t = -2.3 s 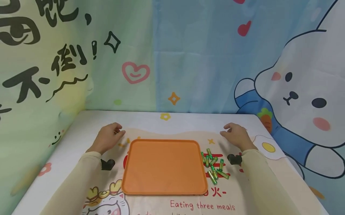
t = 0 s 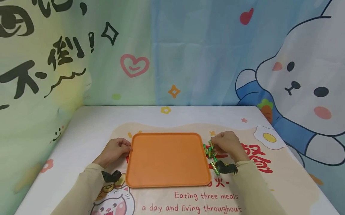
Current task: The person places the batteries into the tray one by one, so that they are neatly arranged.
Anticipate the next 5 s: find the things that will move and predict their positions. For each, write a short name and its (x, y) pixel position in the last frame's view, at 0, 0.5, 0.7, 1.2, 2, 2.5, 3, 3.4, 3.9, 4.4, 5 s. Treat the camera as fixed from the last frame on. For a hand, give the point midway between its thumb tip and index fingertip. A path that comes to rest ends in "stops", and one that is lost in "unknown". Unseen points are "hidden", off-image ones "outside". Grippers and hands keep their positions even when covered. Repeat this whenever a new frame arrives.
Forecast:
green and gold battery: (211, 145) (176, 142) (166, 141) (149, 145) (139, 148) (136, 150) stops
right hand: (214, 142) (180, 137) (170, 138) (154, 142) (145, 146) (143, 147) (141, 147) (140, 147) (140, 147) (147, 142) (198, 133)

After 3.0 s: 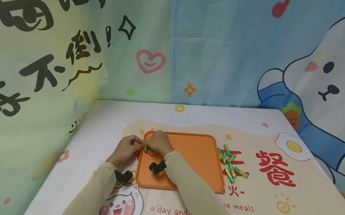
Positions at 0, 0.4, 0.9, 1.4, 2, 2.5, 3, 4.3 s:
green and gold battery: (227, 150) (227, 150) (227, 150) (227, 150) (227, 150) (227, 150) (226, 151) (202, 139)
right hand: (152, 146) (152, 146) (151, 145) (159, 141) (213, 136) (233, 146) (231, 148) (205, 136)

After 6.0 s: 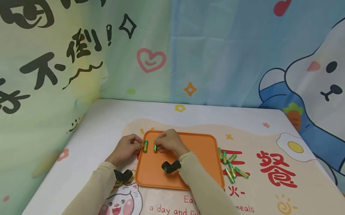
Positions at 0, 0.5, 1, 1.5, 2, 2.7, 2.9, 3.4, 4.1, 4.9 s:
green and gold battery: (155, 146) (151, 147) stops
right hand: (159, 141) (155, 142) (154, 142) (154, 142) (156, 142) (175, 140) (186, 140) (215, 141) (242, 161) (242, 170)

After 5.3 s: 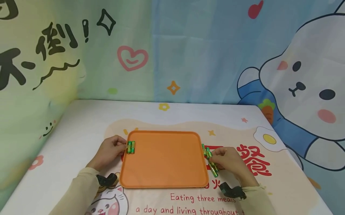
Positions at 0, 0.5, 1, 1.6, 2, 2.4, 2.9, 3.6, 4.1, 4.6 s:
green and gold battery: (209, 155) (188, 153) (172, 152) (160, 149) (150, 145) (144, 146) (140, 146) (138, 146) stops
right hand: (213, 156) (191, 151) (176, 149) (163, 145) (154, 142) (148, 143) (143, 144) stops

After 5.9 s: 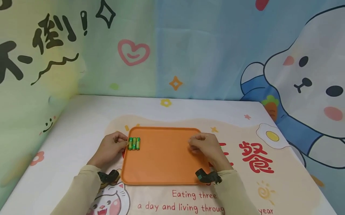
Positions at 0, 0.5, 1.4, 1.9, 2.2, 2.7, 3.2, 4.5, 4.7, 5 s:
green and gold battery: (217, 162) (217, 162) (217, 163) (216, 161) (212, 158) (199, 152) (185, 149) (155, 143) (151, 143) (148, 144)
right hand: (193, 140) (218, 146) (218, 159) (219, 159) (215, 155) (201, 148) (188, 144) (160, 140) (156, 140) (153, 141)

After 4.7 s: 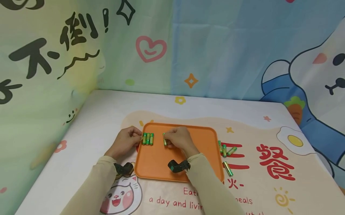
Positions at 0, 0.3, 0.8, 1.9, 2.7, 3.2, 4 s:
green and gold battery: (165, 140) (161, 140) (158, 140) stops
right hand: (169, 137) (166, 138) (163, 137) (159, 136) (165, 138) (176, 139) (223, 151)

